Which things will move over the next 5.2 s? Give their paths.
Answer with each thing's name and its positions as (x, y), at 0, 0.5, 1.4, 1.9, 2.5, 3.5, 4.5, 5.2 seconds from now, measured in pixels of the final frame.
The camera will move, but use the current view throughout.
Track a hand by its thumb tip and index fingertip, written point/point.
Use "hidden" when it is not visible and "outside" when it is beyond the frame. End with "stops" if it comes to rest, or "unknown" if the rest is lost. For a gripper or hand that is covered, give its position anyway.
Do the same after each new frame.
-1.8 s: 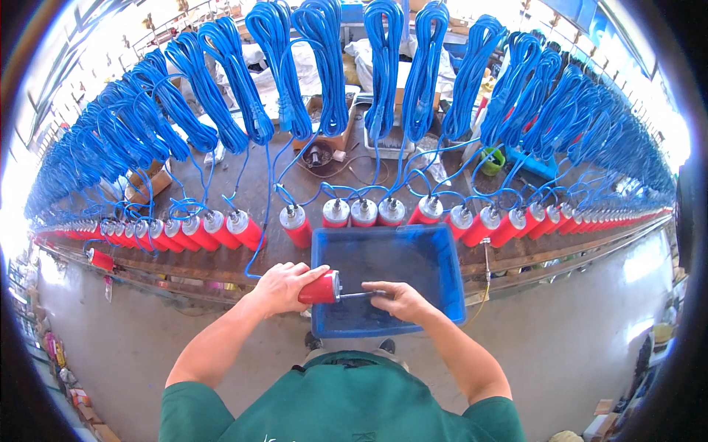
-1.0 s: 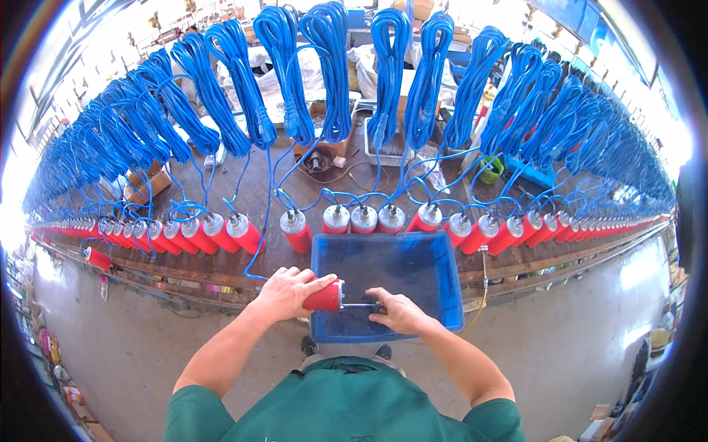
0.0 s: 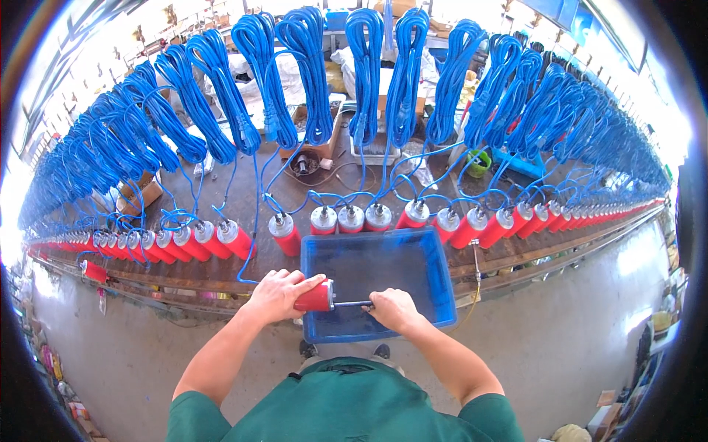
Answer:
red cylindrical pump motor with blue cable: (305, 295) (305, 297) (307, 296) (309, 296) (310, 296) (254, 268) (262, 243) (262, 237)
thin metal valve tube with cross handle: (356, 304) (355, 306) (352, 306) (353, 306) (352, 319) (395, 306) (415, 320) (417, 324)
left hand: (302, 312)/(324, 275) (303, 314)/(324, 276) (303, 311)/(327, 277) (303, 311)/(328, 277) (302, 313)/(330, 279) (258, 262)/(239, 252) (279, 249)/(256, 246) (279, 255)/(269, 254)
right hand: (368, 309)/(378, 305) (366, 310)/(357, 302) (350, 315)/(355, 308) (351, 316)/(353, 307) (320, 309)/(330, 293) (379, 305)/(382, 301) (403, 316)/(405, 313) (407, 320)/(408, 317)

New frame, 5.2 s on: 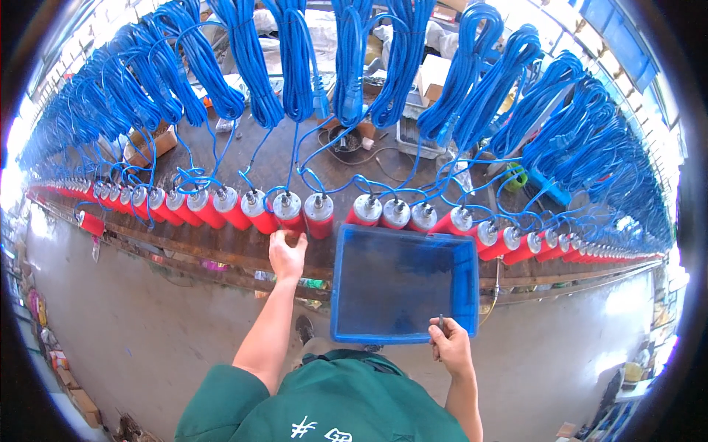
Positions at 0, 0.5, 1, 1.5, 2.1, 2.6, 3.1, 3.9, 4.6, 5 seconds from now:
red cylindrical pump motor with blue cable: (320, 215) (318, 215) (316, 239) (296, 275) (322, 291) (323, 285) (324, 285) stops
thin metal valve tube with cross handle: (440, 331) (436, 337) (430, 336) (425, 333) (408, 322) (394, 304) (388, 286) stops
left hand: (303, 235)/(292, 232) (330, 222)/(310, 195) (324, 254)/(311, 229) (299, 280)/(282, 257) (292, 276)/(294, 270) (289, 265)/(304, 269) (292, 264)/(307, 268) (296, 265)/(309, 268) (299, 268)/(310, 269) (300, 269)/(311, 270)
right hand: (432, 326)/(432, 322) (428, 332)/(427, 328) (423, 331)/(421, 327) (421, 330)/(418, 322) (410, 333)/(409, 313) (401, 312)/(400, 303) (394, 294)/(392, 284) (411, 283)/(408, 274) (405, 279)/(403, 296) (406, 283)/(400, 278)

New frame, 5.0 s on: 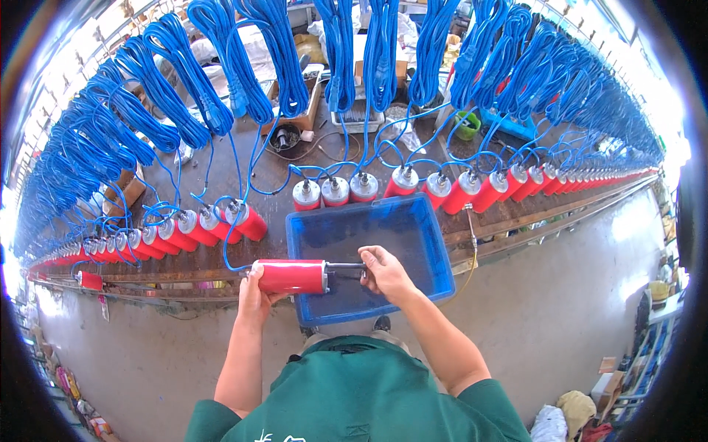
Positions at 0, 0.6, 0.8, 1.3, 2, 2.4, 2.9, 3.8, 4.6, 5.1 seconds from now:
metal air chuck with yellow hose: (471, 225) (471, 225) (471, 225) (471, 225) (471, 225) (471, 225) (471, 225) (467, 225) (463, 267) (387, 275)
left hand: (259, 265)/(274, 264) (258, 264)/(275, 263) (259, 264)/(276, 263) (259, 263)/(275, 264) (257, 262)/(274, 262) (256, 263)/(271, 260) (253, 262)/(268, 259) (246, 263)/(259, 261) (250, 262)/(266, 263) (253, 264)/(271, 264)
right hand: (363, 255)/(361, 252) (360, 268)/(359, 252) (363, 251)/(360, 254) (363, 251)/(367, 266) (358, 247)/(363, 269) (357, 259)/(359, 257) (352, 271)/(359, 252) (468, 237)/(473, 234) (464, 245)/(463, 232) (379, 241)/(371, 245)

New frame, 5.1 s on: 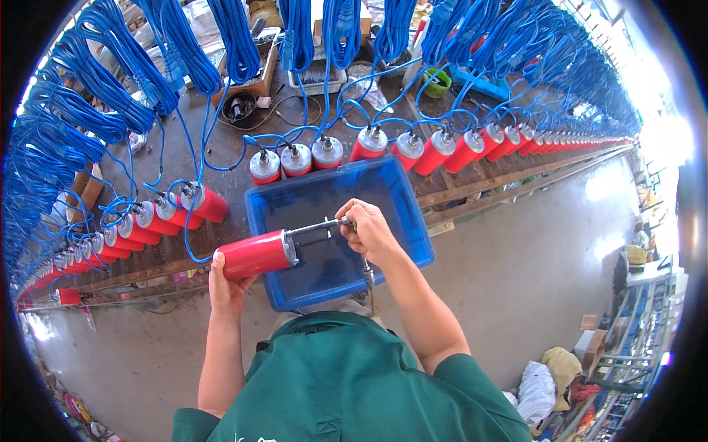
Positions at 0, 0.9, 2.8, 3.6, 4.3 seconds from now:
red cylindrical pump motor with blue cable: (256, 255) (264, 254) (320, 228) stops
thin metal valve tube with cross handle: (314, 227) (320, 227) (369, 209) stops
metal air chuck with yellow hose: (361, 248) (441, 186) stops
left hand: (217, 252)/(236, 248) (233, 251)/(231, 244) (303, 267)/(301, 265) stops
right hand: (349, 211)/(340, 216) (444, 164)/(443, 143) (420, 229)/(422, 215) stops

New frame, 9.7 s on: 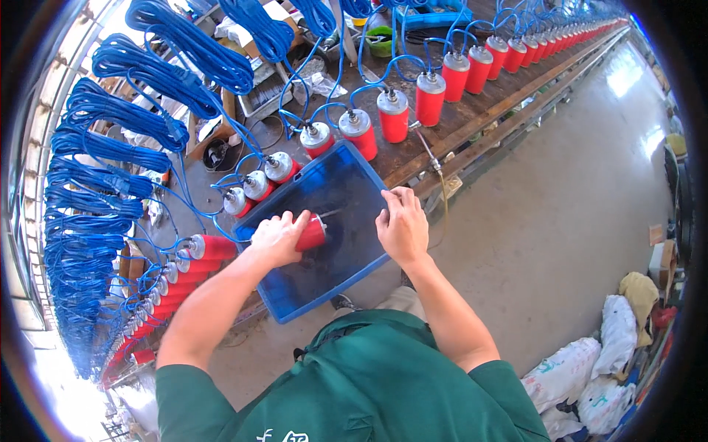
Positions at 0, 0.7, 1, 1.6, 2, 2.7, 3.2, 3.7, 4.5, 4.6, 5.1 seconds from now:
red cylindrical pump motor with blue cable: (299, 235) (269, 265) (261, 286) (260, 284) (261, 281) (259, 281) (259, 282) (261, 282) (264, 281) stops
thin metal valve tube with cross handle: (333, 212) (314, 240) (301, 263) (286, 260) (290, 254) (290, 250) (295, 252) (301, 250) stops
left hand: (298, 255)/(306, 211) (267, 287)/(279, 239) (267, 303)/(271, 262) (267, 301)/(264, 261) (268, 299)/(263, 258) (269, 299)/(261, 258) (270, 296)/(264, 256) (272, 296)/(266, 256) (275, 294)/(272, 255) stops
right hand: (386, 211)/(387, 192) (323, 237)/(332, 224) (308, 275)/(320, 266) (286, 250)/(291, 254) (309, 260)/(296, 236) (303, 244)/(301, 246) (312, 258)/(289, 239) (308, 255)/(324, 251) (302, 261)/(305, 249) (302, 263)/(311, 253) (305, 262)/(312, 251)

